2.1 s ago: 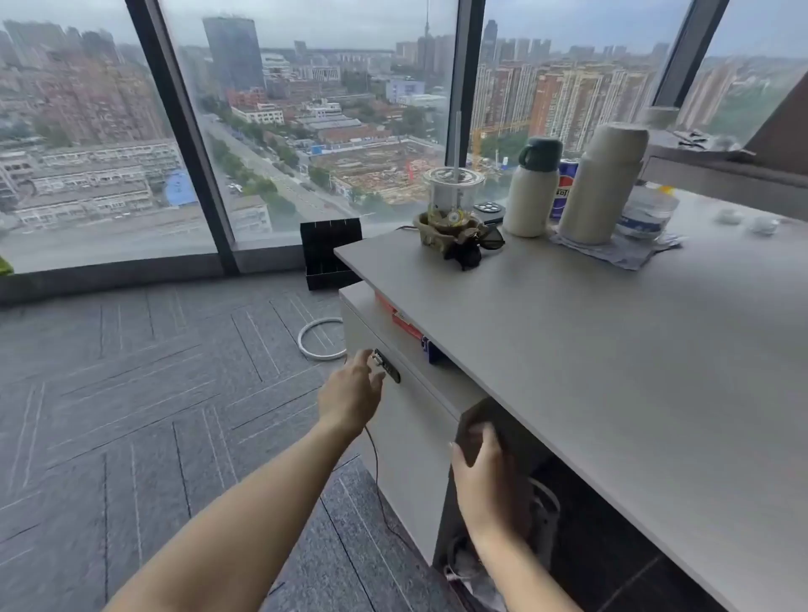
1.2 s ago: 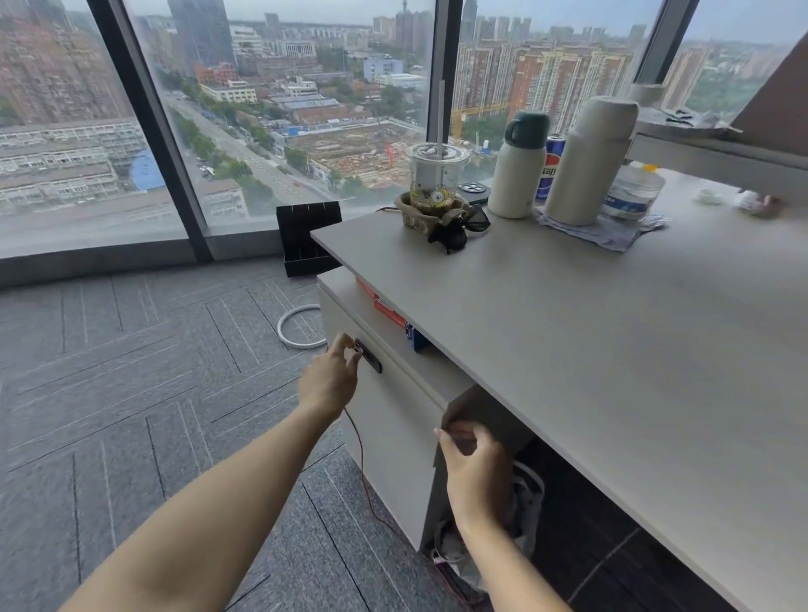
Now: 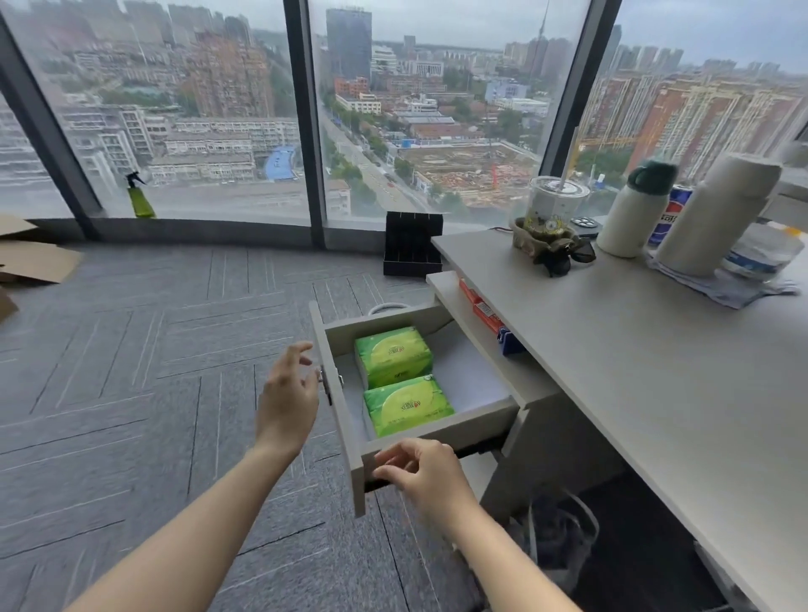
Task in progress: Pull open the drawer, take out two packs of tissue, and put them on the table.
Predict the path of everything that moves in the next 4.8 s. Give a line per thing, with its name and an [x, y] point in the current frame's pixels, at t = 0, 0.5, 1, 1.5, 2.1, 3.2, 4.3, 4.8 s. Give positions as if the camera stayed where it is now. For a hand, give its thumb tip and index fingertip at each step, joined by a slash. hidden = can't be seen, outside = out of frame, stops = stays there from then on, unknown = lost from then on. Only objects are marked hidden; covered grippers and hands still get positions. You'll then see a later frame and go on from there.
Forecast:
green tissue pack: [408, 406] [408, 406] [410, 398] [432, 288] [715, 360] [765, 391] stops
green tissue pack: [393, 356] [393, 356] [393, 356] [393, 356] [393, 356] [393, 356] [393, 328] [444, 282]
left hand: [318, 369]/[315, 347] [408, 397]/[369, 356] [414, 409]/[370, 378] [428, 308]/[386, 247] [705, 371]/[649, 282] [443, 325]/[443, 309] [389, 344]/[355, 325] [427, 299]/[389, 266]
right hand: [376, 465]/[379, 462] [423, 391]/[436, 369] [417, 395]/[440, 387] [449, 296]/[480, 270] [741, 369]/[801, 350] [466, 329]/[468, 303] [417, 332]/[423, 320] [470, 293]/[483, 277]

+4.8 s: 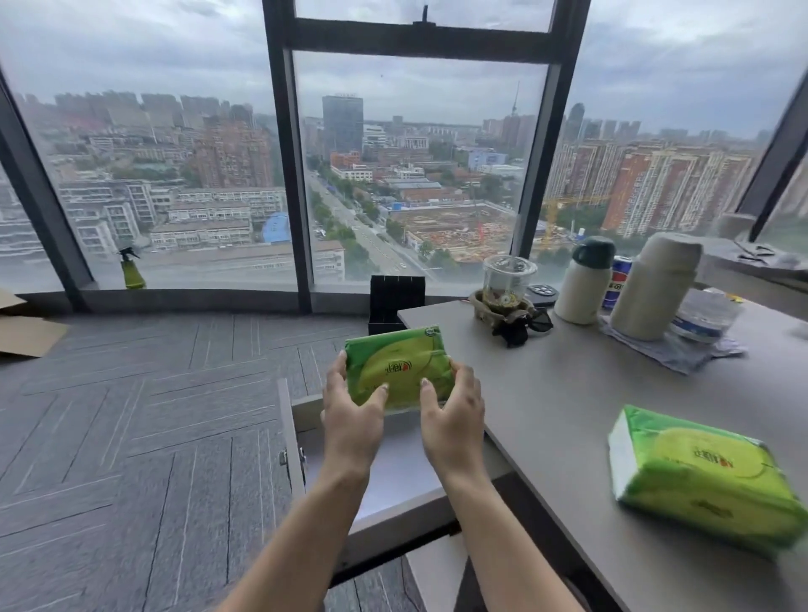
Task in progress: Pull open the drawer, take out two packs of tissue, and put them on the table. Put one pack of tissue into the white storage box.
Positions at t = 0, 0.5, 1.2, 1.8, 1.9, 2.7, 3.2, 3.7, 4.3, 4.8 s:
grey cabinet drawer: [391, 480] [391, 480] [391, 480] [391, 480] [391, 480] [380, 478] [413, 461] [441, 442] stops
green tissue pack: [398, 368] [599, 514] outside outside stops
left hand: [383, 385]/[348, 351] [561, 508]/[506, 424] outside/[713, 529] [398, 494]/[404, 467] [337, 504]/[344, 484] [287, 591]/[323, 524] [396, 543]/[416, 485] [457, 524]/[472, 468] [438, 477]/[453, 455] [648, 536]/[663, 506]
right hand: [423, 378]/[437, 361] [635, 526]/[668, 497] outside [469, 541]/[465, 527] [401, 555]/[399, 544] [323, 576]/[334, 582] [435, 561]/[430, 533] [483, 569]/[477, 512] [474, 518]/[468, 495] [786, 568]/[773, 541]

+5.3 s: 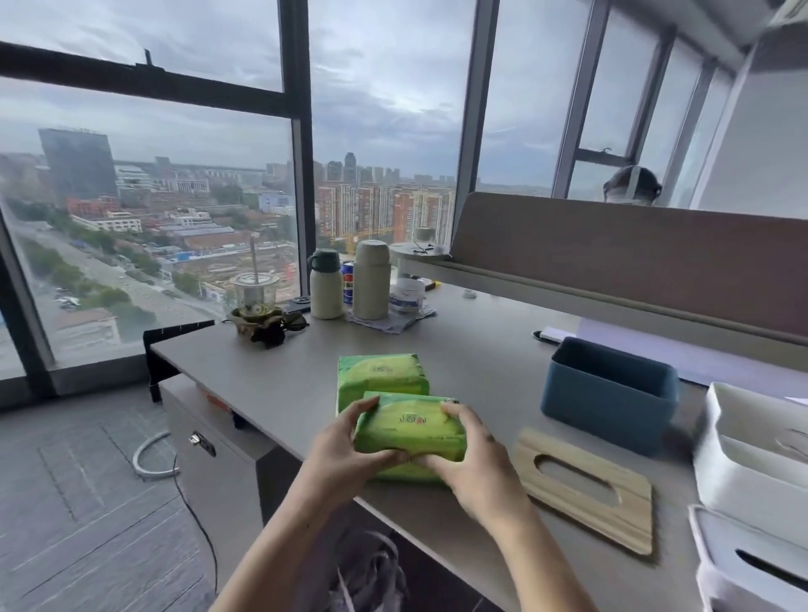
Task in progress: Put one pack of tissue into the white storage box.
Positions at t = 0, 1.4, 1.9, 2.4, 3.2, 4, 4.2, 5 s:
green tissue pack: [409, 435] outside outside [804, 435] stops
white storage box lid: [754, 564] [754, 564] [754, 564] [754, 564] outside outside outside [802, 454]
left hand: [412, 460]/[387, 399] outside/[804, 370] outside/[791, 403] outside outside outside outside [797, 440]/outside
right hand: [415, 457]/[438, 403] outside outside outside outside outside outside outside

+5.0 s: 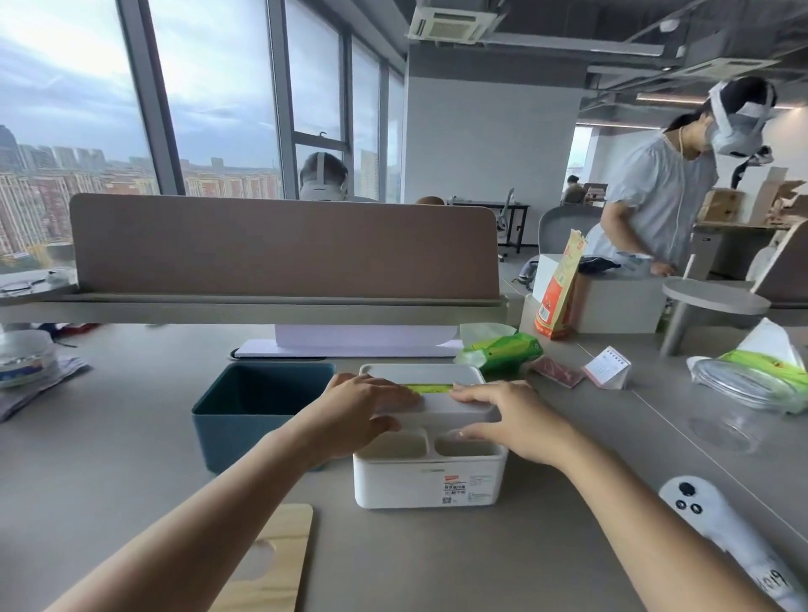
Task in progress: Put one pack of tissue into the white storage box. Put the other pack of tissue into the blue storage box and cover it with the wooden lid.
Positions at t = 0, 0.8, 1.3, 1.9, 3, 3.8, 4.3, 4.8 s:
green tissue pack: outside outside outside outside outside [80, 403] [274, 373] [259, 403]
white storage box lid: [427, 408] [427, 410] [426, 410] [413, 416] stops
left hand: [403, 414]/[423, 386] [404, 416]/[392, 355] [399, 410]/[395, 362] [390, 411]/[380, 406] outside outside [233, 377]/[222, 335] [224, 403]/[223, 370]
right hand: [452, 432]/[449, 381] [443, 412]/[455, 354] [445, 412]/[455, 362] [461, 410]/[468, 382] outside [70, 430]/[82, 370] [281, 384]/[304, 352] [276, 393]/[291, 387]

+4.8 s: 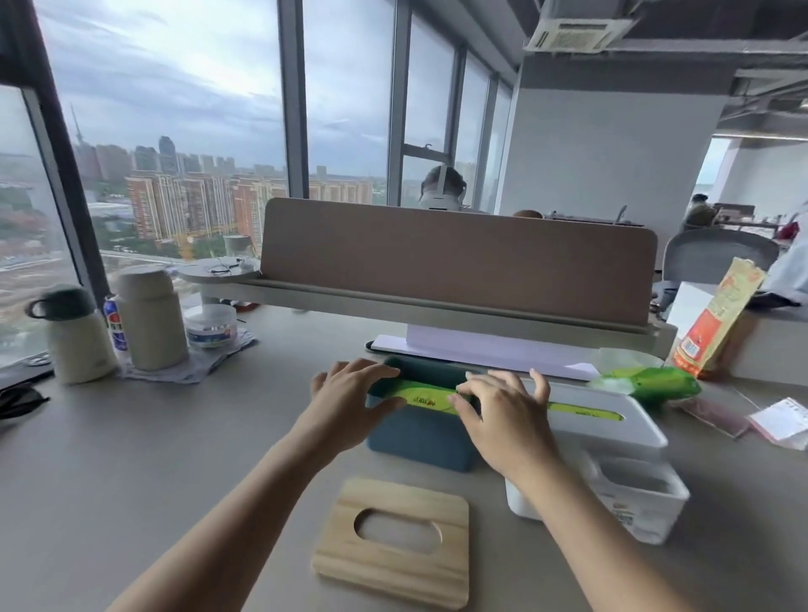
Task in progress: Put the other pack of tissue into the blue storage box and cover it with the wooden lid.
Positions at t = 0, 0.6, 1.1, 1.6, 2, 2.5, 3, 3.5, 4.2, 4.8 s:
wooden slotted lid: [395, 536] [395, 524] [397, 492] [426, 402] [429, 382] [427, 385] [432, 390] [434, 393] [434, 391] [432, 385]
left hand: [403, 391]/[398, 362] [346, 599]/[364, 464] [344, 567]/[373, 438] [381, 437]/[400, 345] [390, 407]/[408, 336] [390, 409]/[410, 347] [396, 412]/[405, 352] [395, 404]/[401, 358] [397, 400]/[401, 357] [408, 419]/[393, 366]
right hand: [451, 390]/[457, 387] [420, 601]/[426, 488] [427, 582]/[432, 458] [451, 455]/[461, 362] [451, 418]/[460, 349] [451, 414]/[458, 353] [459, 416]/[459, 360] [469, 431]/[460, 369] [459, 413]/[461, 368] [458, 426]/[468, 379]

